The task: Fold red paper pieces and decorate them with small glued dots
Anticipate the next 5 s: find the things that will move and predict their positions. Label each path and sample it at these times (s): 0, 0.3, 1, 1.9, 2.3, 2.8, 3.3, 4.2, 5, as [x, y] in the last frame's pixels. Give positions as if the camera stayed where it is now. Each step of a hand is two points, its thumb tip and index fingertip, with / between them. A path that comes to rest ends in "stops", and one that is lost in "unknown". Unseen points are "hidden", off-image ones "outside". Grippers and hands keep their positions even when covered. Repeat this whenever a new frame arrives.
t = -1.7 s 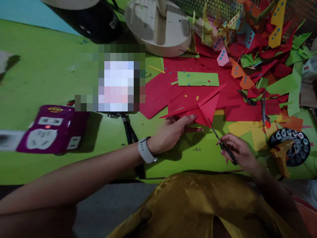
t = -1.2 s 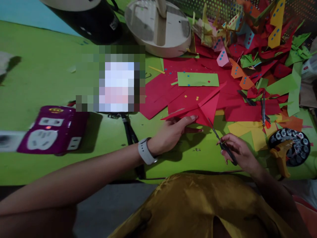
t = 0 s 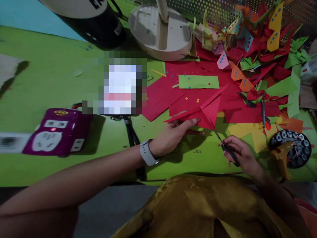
folded red paper piece: [205, 115] [205, 115] [205, 116] [207, 117] [208, 119] [209, 120] stops
left hand: [202, 119]/[197, 125] [203, 119]/[197, 124] [202, 119]/[197, 126] [201, 120]/[200, 125] [204, 123]/[200, 129] [204, 125]/[200, 132] [206, 126]/[201, 133] [206, 127]/[202, 133] [206, 129]/[204, 130]

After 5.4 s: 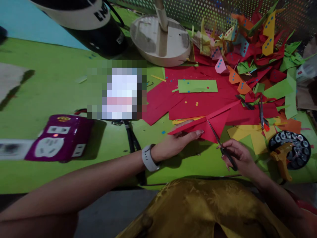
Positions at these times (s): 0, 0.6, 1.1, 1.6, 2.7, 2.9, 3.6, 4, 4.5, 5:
folded red paper piece: [209, 125] [205, 121] [211, 123] [214, 129] [209, 136] [209, 136] [207, 136] [210, 137] [211, 135] [211, 133]
black-handled scissors: [222, 146] [229, 151] [246, 122] [247, 126] stops
left hand: [205, 132]/[204, 134] [200, 123]/[199, 126] [203, 128]/[199, 128] [209, 132]/[204, 135] [203, 134]/[203, 130] [201, 133]/[203, 131] [199, 132]/[201, 132] [198, 141]/[203, 139] [199, 145]/[205, 143] [201, 146]/[209, 143]
right hand: [218, 158]/[221, 150] [225, 159]/[225, 150] [243, 128]/[246, 125] [238, 135]/[231, 123] [219, 138]/[216, 139] [218, 137]/[213, 137] [215, 138]/[213, 131] [217, 135]/[216, 124] [216, 135]/[214, 124] [215, 134]/[213, 124]

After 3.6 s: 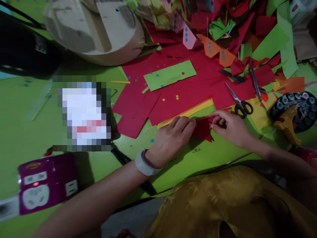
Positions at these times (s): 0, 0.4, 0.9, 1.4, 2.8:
folded red paper piece: [202, 127] [205, 127] [205, 124] [205, 122] [206, 120]
left hand: [191, 126]/[194, 124] [193, 136]/[199, 131] [195, 140]/[201, 135] [197, 140]/[205, 134] [207, 144]/[210, 131]
right hand: [211, 126]/[207, 119] [212, 123]/[208, 111] [211, 122]/[205, 111] [210, 121]/[205, 112] [215, 123]/[211, 111]

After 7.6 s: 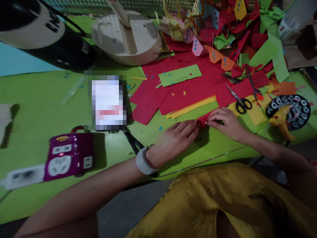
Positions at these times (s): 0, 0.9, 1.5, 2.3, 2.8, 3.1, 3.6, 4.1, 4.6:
left hand: [191, 132]/[200, 128] [189, 128]/[199, 122] [191, 129]/[199, 125] [198, 137]/[206, 132] [205, 145]/[205, 130] [204, 143]/[204, 128] [205, 144]/[205, 129] [205, 143]/[203, 131] [205, 142]/[200, 133]
right hand: [205, 123]/[206, 124] [218, 124]/[213, 121] [207, 126]/[208, 127] [208, 124]/[209, 125] [210, 120]/[208, 122] [212, 121]/[208, 122] [211, 124]/[208, 122] stops

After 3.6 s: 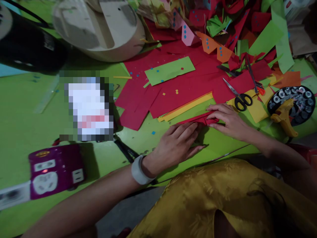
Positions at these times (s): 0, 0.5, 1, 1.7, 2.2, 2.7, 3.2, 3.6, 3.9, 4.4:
left hand: [203, 146]/[202, 130] [203, 145]/[201, 132] [203, 144]/[198, 134] [205, 145]/[195, 138] [205, 145]/[197, 135] [204, 144]/[195, 137] [200, 148]/[192, 139] [201, 147]/[194, 137] [195, 148]/[195, 137] [200, 147]/[197, 136]
right hand: [209, 124]/[205, 122] [210, 124]/[205, 122] [209, 123]/[205, 122] [210, 119]/[211, 119] [206, 122]/[212, 126] [207, 124]/[213, 127] [207, 123]/[211, 127] [205, 125]/[215, 129] stops

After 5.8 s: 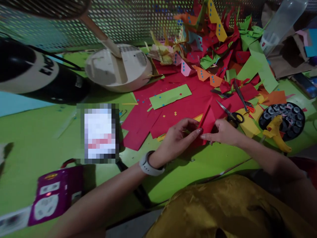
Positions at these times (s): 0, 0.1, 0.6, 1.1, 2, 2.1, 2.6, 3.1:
folded red paper piece: [206, 126] [205, 125] [198, 126] [199, 131] [201, 133] [201, 134] [206, 138] [203, 135]
left hand: [202, 130]/[199, 126] [202, 130]/[198, 123] [200, 128]/[195, 124] [201, 132]/[197, 131] [202, 133]/[198, 134] [202, 134]/[198, 135] [202, 137]/[200, 138] [206, 139]/[204, 135]
right hand: [198, 140]/[203, 135] [200, 136]/[203, 132] [208, 123]/[207, 114] [209, 127]/[200, 130] [206, 134]/[201, 132] [205, 133]/[202, 133] [204, 131]/[204, 130] [203, 133]/[199, 115]

